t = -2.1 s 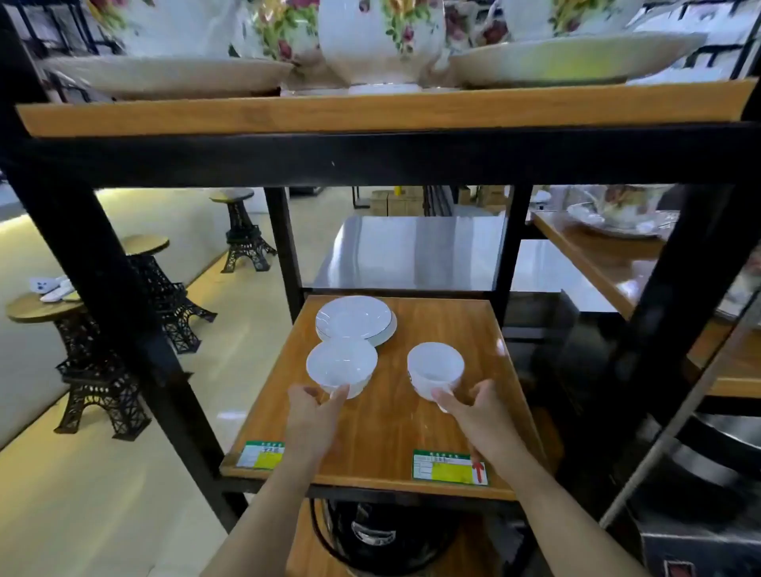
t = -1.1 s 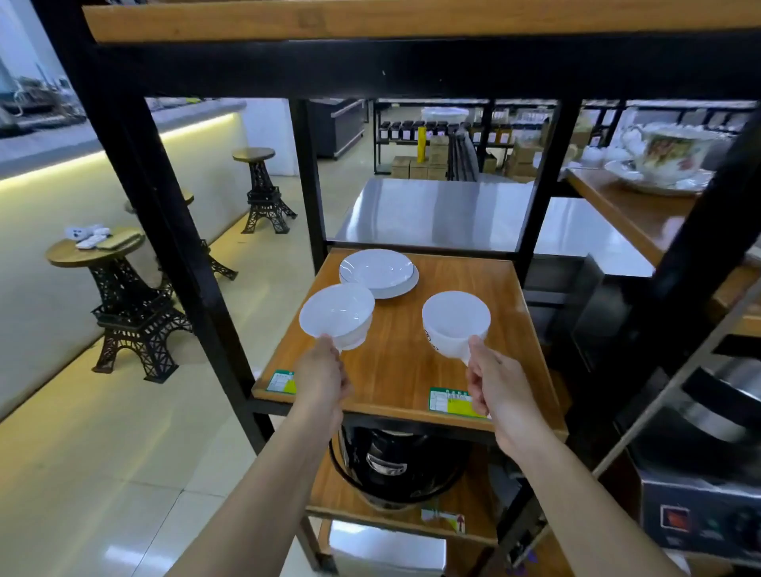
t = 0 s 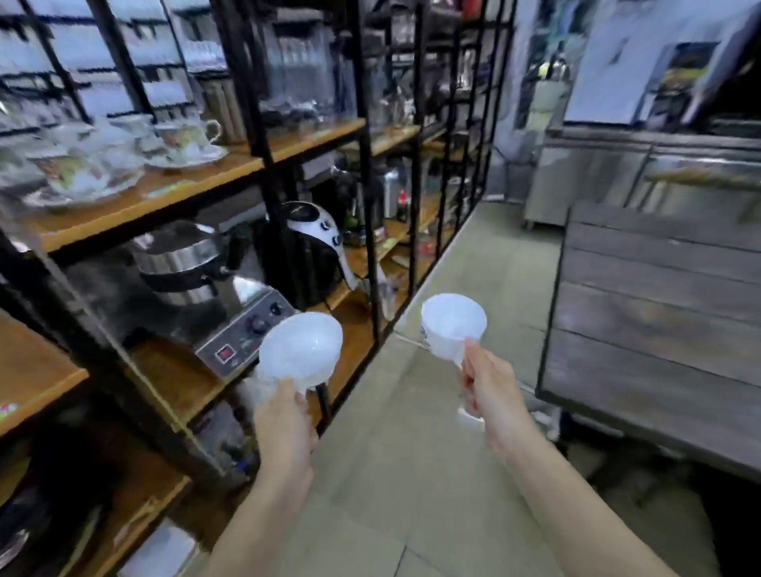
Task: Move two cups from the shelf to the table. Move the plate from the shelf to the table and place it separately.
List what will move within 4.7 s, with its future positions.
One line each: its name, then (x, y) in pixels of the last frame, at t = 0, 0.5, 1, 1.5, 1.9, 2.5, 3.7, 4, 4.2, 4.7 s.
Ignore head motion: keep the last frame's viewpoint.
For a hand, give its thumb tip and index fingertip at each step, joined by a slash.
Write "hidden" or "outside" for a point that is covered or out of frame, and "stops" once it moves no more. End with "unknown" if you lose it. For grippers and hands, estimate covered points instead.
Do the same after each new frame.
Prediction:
wide white cup: (301, 352) (572, 319) (629, 304) (638, 301) (631, 306) stops
small white cup: (453, 325) (714, 334) (741, 333) (733, 324) stops
left hand: (290, 382)/(298, 402) (563, 342)/(573, 355) (621, 312)/(634, 325) (630, 313)/(647, 330) (632, 314)/(621, 326) (622, 286)/(578, 263) outside outside outside outside
right hand: (465, 339)/(479, 372) (728, 347)/(734, 368) (753, 341)/(751, 352) (734, 344)/(736, 352) (740, 338)/(739, 356) (671, 291)/(685, 258) outside outside outside outside

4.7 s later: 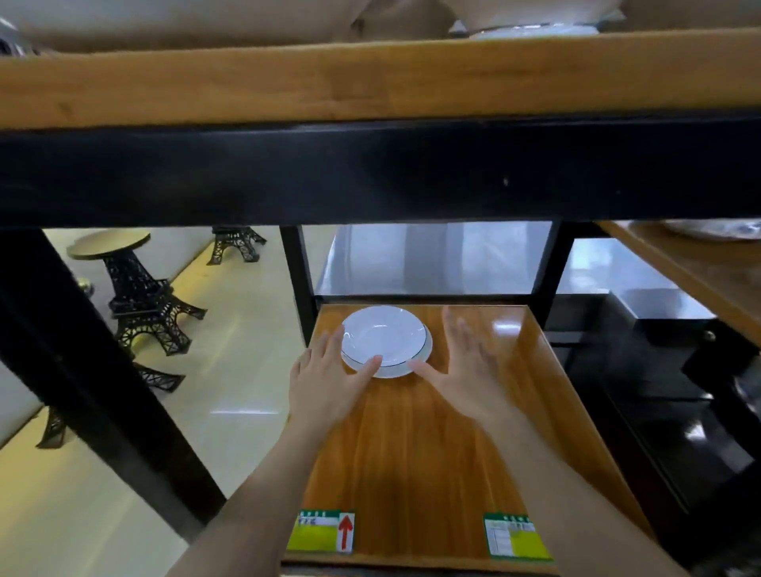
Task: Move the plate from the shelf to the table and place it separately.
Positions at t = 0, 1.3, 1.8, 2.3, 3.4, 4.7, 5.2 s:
dark-rimmed white saucer: (383, 335) (409, 386) outside hidden hidden hidden hidden
larger plain white plate: (386, 347) (412, 399) outside hidden hidden hidden hidden
left hand: (376, 351)/(338, 321) (372, 396)/(357, 382) outside unknown
right hand: (409, 357)/(447, 302) (447, 369)/(453, 369) (622, 570)/(629, 563) unknown

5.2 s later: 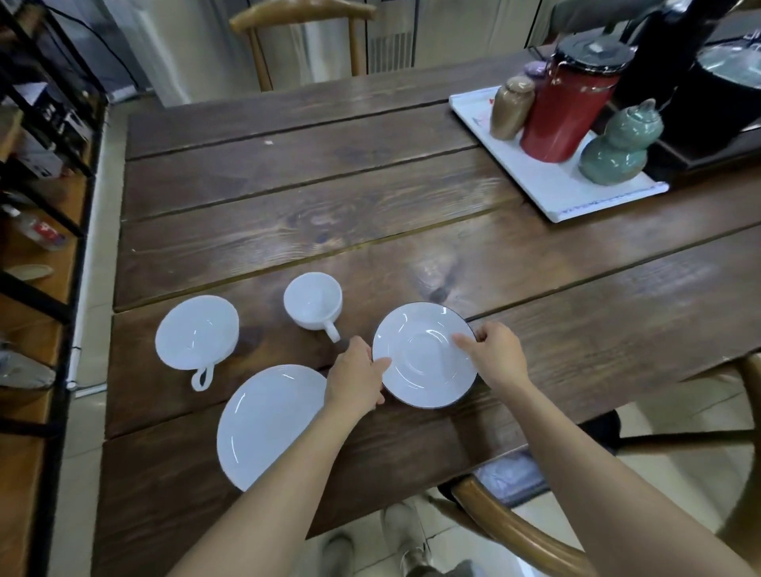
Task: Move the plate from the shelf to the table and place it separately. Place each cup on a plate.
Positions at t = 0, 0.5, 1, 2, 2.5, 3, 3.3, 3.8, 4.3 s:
wide white cup: (197, 334) (197, 334) (197, 334) (197, 334) (197, 334) (197, 334) (197, 334) (211, 331) (265, 395)
small white cup: (314, 301) (314, 301) (314, 301) (410, 321) (426, 349) (423, 355) stops
left hand: (385, 354)/(373, 359) (375, 347)/(371, 363) (309, 340)/(280, 291) (417, 347)/(389, 319) (427, 373)/(399, 341) (329, 325)/(319, 319) (154, 320)/(129, 323) (144, 315)/(168, 325) (220, 360)/(225, 374)
right hand: (459, 335)/(477, 348) (453, 325)/(478, 313) (340, 312)/(356, 275) (417, 299)/(430, 315) (438, 328)/(445, 340) (412, 291)/(421, 304) (255, 309)/(279, 300) (211, 306)/(232, 305) (272, 356)/(289, 373)

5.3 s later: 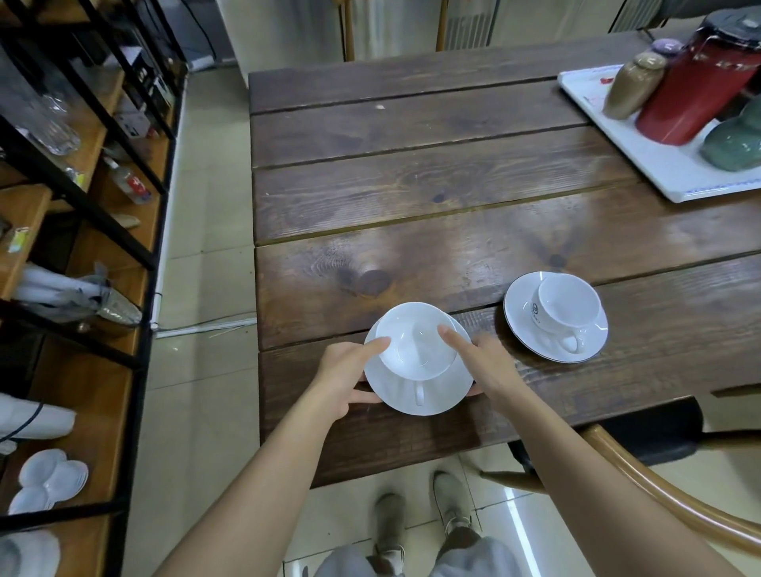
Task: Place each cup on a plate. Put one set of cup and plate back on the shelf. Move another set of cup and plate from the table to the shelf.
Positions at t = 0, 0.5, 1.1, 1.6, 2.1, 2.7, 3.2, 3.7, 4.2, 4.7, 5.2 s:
wide white cup: (415, 341) (345, 330) outside hidden hidden hidden hidden hidden hidden hidden hidden
larger plain white plate: (419, 363) (355, 354) outside hidden hidden hidden hidden hidden hidden hidden hidden
left hand: (392, 340)/(382, 351) (314, 345)/(299, 356) unknown
right hand: (438, 325)/(453, 347) (372, 303)/(394, 293) outside unknown

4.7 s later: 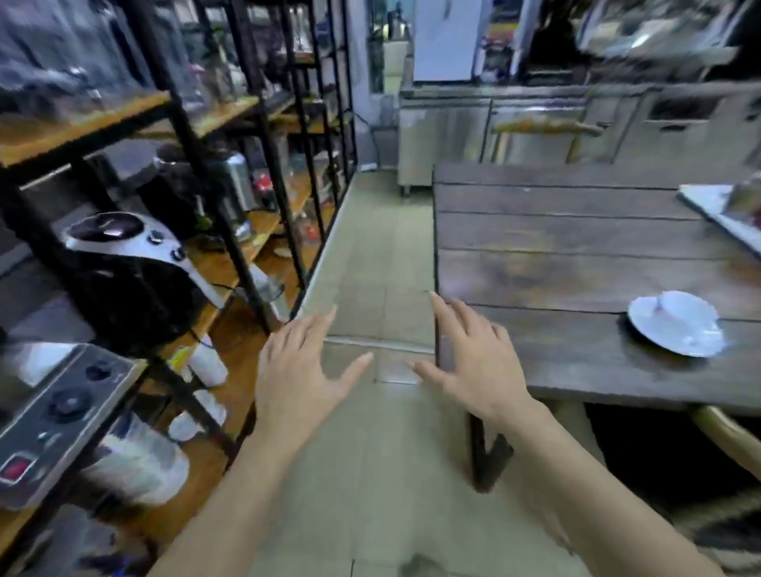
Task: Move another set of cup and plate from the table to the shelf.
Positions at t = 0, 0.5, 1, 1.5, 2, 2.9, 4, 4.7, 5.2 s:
small white cup: (686, 315) (686, 315) (686, 315) (675, 310) (558, 295) outside outside outside outside
dark-rimmed white saucer: (675, 326) (675, 326) (675, 326) (671, 324) (557, 311) outside outside outside outside
left hand: (373, 347)/(333, 318) (598, 279)/(569, 242) (689, 307)/(643, 278) (661, 308)/(641, 307) (548, 297)/(523, 297) unknown
right hand: (409, 358)/(431, 292) (627, 290)/(655, 257) (714, 309)/(743, 303) (695, 304)/(687, 323) (572, 279)/(565, 299) outside outside outside outside

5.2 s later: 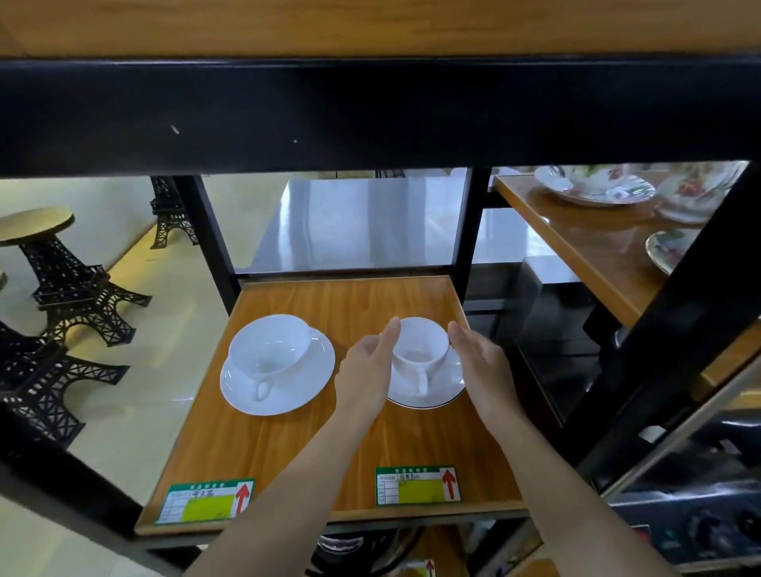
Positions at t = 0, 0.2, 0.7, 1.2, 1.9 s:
left hand: (393, 318)/(392, 330) (391, 320)/(389, 333) (381, 323)/(394, 341) (218, 314)/(229, 324) (209, 329)/(245, 341)
right hand: (450, 324)/(449, 321) (463, 327)/(461, 324) (453, 337)/(461, 334) (311, 321)/(328, 310) (304, 338)/(324, 335)

